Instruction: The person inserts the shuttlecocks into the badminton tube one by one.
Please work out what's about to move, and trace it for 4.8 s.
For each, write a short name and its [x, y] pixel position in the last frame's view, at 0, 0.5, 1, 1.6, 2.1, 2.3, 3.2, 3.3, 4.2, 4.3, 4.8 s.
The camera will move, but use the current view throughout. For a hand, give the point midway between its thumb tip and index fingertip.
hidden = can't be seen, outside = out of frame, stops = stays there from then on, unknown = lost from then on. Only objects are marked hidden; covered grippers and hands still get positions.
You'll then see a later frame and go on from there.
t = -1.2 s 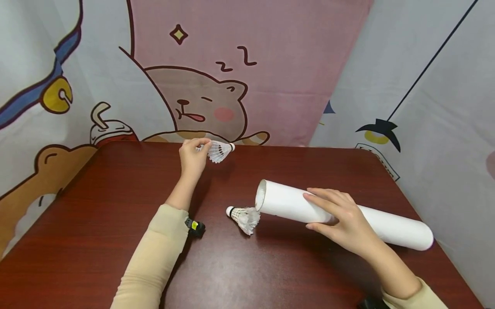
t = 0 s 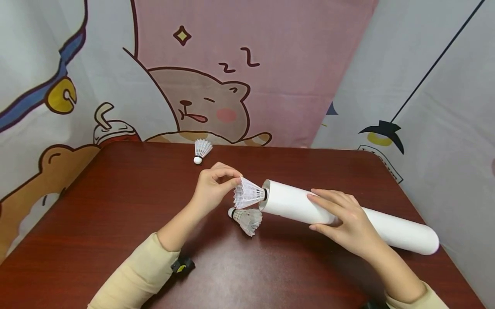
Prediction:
white shuttlecock: [249, 194] [256, 201] [260, 202] hidden hidden hidden hidden hidden hidden hidden hidden
white shuttlecock: [202, 150] [202, 150] [202, 150] [202, 150] [202, 150] [202, 150] [204, 150] [204, 150] [201, 158] stops
left hand: [247, 179] [260, 190] [266, 194] [271, 195] [251, 170] [235, 158] [208, 140] [208, 140] [200, 148] [200, 150] [198, 157]

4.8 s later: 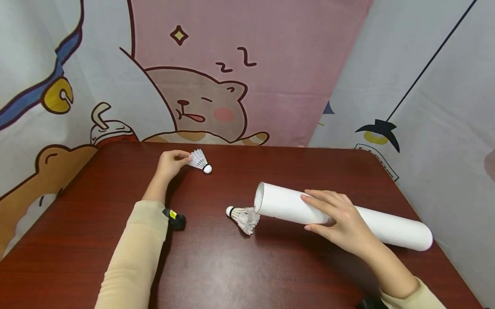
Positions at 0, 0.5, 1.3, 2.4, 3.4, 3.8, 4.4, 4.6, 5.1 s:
white shuttlecock: [200, 160] [198, 155] [220, 160] [254, 192] [258, 191] hidden hidden hidden hidden
left hand: [195, 156] [197, 153] [213, 160] [253, 196] [267, 202] [271, 202] [270, 201] [269, 200] [258, 199]

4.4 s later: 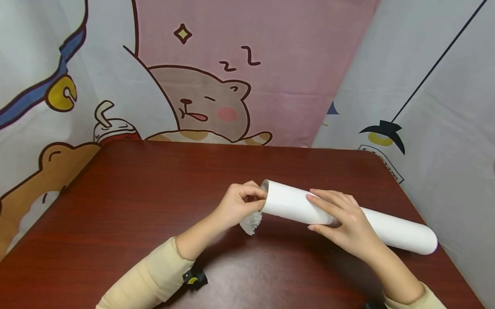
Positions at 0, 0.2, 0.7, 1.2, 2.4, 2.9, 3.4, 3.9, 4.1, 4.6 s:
white badminton tube: [348, 217] [349, 216] [351, 214] [356, 210] [359, 209] stops
worn white feather shuttlecock: [251, 222] [251, 222] [251, 222] [251, 221] [251, 220] [249, 220] [244, 215] [242, 211] [243, 210] [238, 211]
left hand: [273, 202] [272, 201] [261, 200] [255, 210] [256, 223] [250, 218] [244, 213] [241, 208] [245, 208] [243, 200]
right hand: [314, 213] [315, 212] [318, 208] [324, 199] stops

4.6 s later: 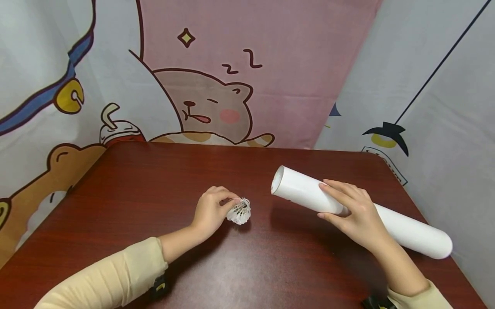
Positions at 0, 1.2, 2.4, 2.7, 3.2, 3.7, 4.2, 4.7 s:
white badminton tube: [361, 213] [358, 214] [353, 213] [353, 213] [350, 214] stops
worn white feather shuttlecock: [239, 211] [245, 183] [264, 189] [264, 190] [264, 193] hidden hidden hidden
left hand: [245, 201] [243, 172] [270, 180] [270, 182] [272, 185] [276, 189] stops
right hand: [324, 201] [324, 202] [321, 207] [320, 209] [319, 210] [316, 212] stops

